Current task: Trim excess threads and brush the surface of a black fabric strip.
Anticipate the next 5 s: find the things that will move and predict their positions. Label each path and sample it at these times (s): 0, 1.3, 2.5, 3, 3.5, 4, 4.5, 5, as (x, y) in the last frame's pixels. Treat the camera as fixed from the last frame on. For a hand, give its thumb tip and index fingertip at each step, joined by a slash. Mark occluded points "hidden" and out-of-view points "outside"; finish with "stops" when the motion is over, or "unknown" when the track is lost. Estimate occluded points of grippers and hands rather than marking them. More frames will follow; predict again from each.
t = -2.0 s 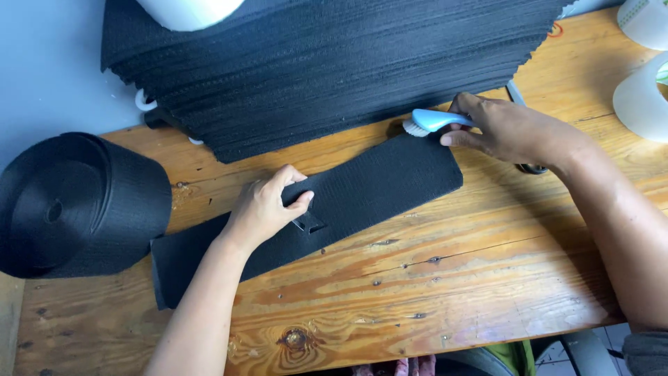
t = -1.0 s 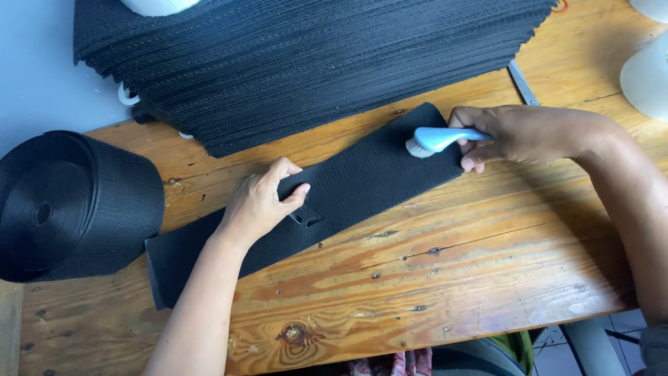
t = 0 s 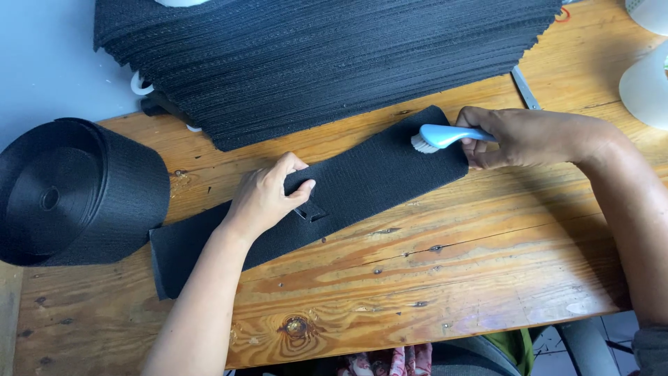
black fabric strip with logo: (312, 205) (333, 208) (380, 162) (379, 162) (378, 160) (370, 164) (361, 170) (359, 170)
light blue brush: (455, 135) (382, 167) (435, 120) (434, 120) (431, 121) (424, 128) (415, 138) (414, 137)
left hand: (308, 185)/(300, 172) (333, 189)/(326, 173) (232, 197)/(230, 172) (231, 194)/(229, 193) (234, 196)/(233, 198) (225, 194)/(223, 193) (217, 189)/(222, 178) (232, 192)/(224, 170)
right hand: (474, 165)/(475, 152) (383, 181)/(392, 162) (426, 142)/(439, 117) (426, 144)/(438, 112) (426, 143)/(438, 112) (417, 149)/(430, 121) (408, 158)/(425, 130) (408, 157)/(423, 134)

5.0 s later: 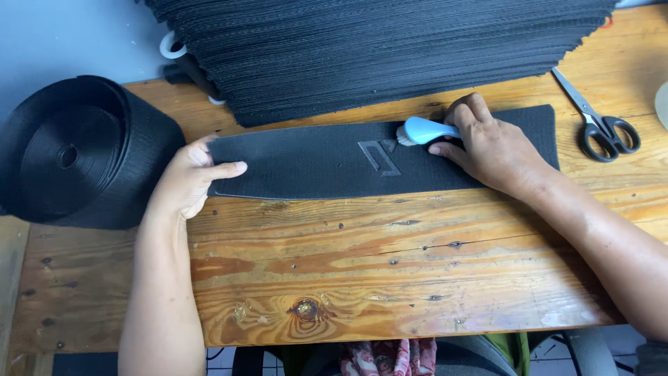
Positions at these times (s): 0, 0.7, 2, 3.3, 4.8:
black fabric strip with logo: (383, 159) (367, 170) (371, 132) (368, 130) (393, 129)
light blue brush: (443, 131) (570, 87) stops
left hand: (251, 169)/(245, 146) (231, 170)/(232, 148) (225, 146)/(221, 131) (227, 150)/(226, 125) (226, 144)/(192, 160)
right hand: (434, 150)/(452, 128) (560, 91)/(577, 93) (578, 91)/(587, 99) (579, 84)/(584, 95) (588, 85)/(596, 96)

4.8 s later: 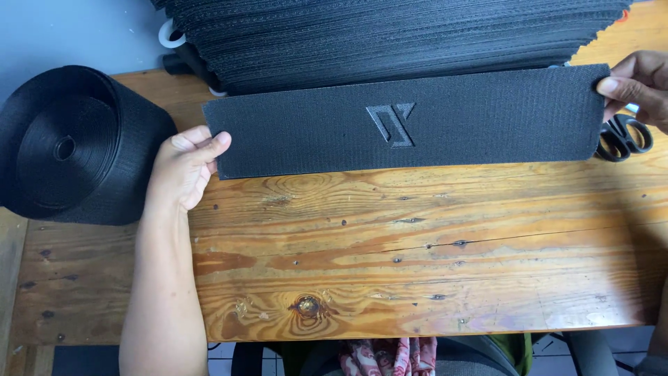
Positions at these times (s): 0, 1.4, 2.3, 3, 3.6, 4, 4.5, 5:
black fabric strip with logo: (399, 124) (403, 126) (395, 137) (422, 173) (411, 183) (368, 190) (298, 214) (324, 192)
left hand: (227, 137)/(193, 153) (238, 146)/(222, 151) (232, 143)/(234, 132) (261, 145)/(257, 145) (252, 139)/(249, 133) (238, 70)/(231, 117) (399, 118)/(376, 127) (376, 169)/(369, 131)
right hand: (601, 82)/(608, 94) (600, 83)/(607, 95) (574, 109)/(576, 114) (329, 135)/(333, 130) (338, 113)/(340, 116) (346, 89)/(340, 87) (431, 127)/(427, 113) (478, 146)/(465, 153)

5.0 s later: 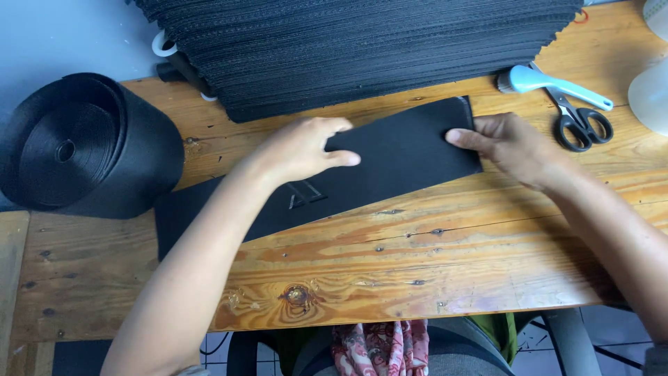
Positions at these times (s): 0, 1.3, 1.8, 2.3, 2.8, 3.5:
black fabric strip with logo: (311, 185) (399, 148) (400, 145) stops
left hand: (358, 161)/(352, 127) (242, 171)/(247, 155) (238, 166)/(235, 152) (240, 166)/(237, 153) stops
right hand: (451, 137)/(441, 145) (548, 104)/(539, 98) (550, 107)/(540, 94) (553, 102)/(541, 89) stops

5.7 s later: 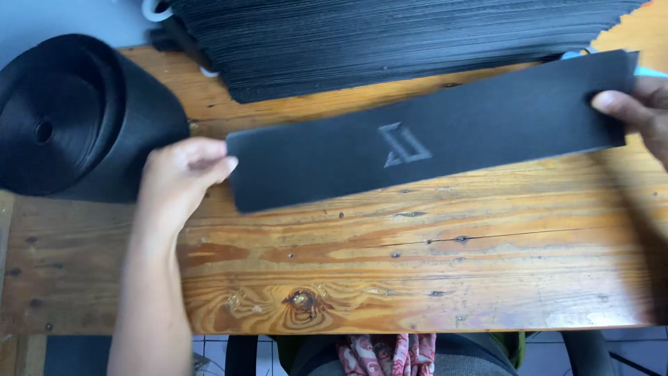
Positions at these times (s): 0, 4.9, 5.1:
black fabric strip with logo: (412, 142) (416, 142) (387, 162)
left hand: (234, 165)/(230, 151) (242, 192)/(240, 157) (213, 210)/(206, 182)
right hand: (601, 101)/(588, 85) (600, 112)/(625, 122) (570, 129)/(593, 146)

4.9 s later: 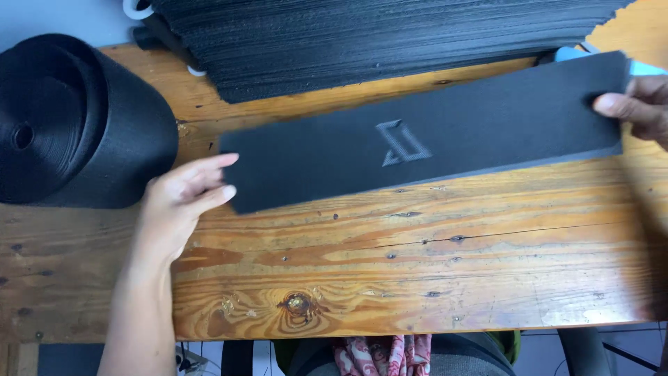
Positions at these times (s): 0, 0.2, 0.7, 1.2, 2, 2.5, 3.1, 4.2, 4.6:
black fabric strip with logo: (410, 141) (381, 163) (374, 168) (374, 171) (382, 163) (418, 135) (420, 137) (422, 130) (425, 130)
left hand: (233, 196)/(230, 159) (203, 215)/(195, 186) (194, 216)/(184, 194) (194, 217)/(185, 197) (198, 218)/(185, 185) (235, 182)/(229, 173) (237, 183)/(228, 175) (237, 166)/(233, 163) (239, 168)/(233, 164)
right hand: (596, 108)/(622, 118) (566, 126)/(589, 143) (549, 136)/(576, 156) (547, 144)/(579, 155) (565, 125)/(587, 136) (604, 104)/(622, 110) (606, 103)/(619, 107) (608, 102)/(621, 104) (610, 98)/(630, 100)

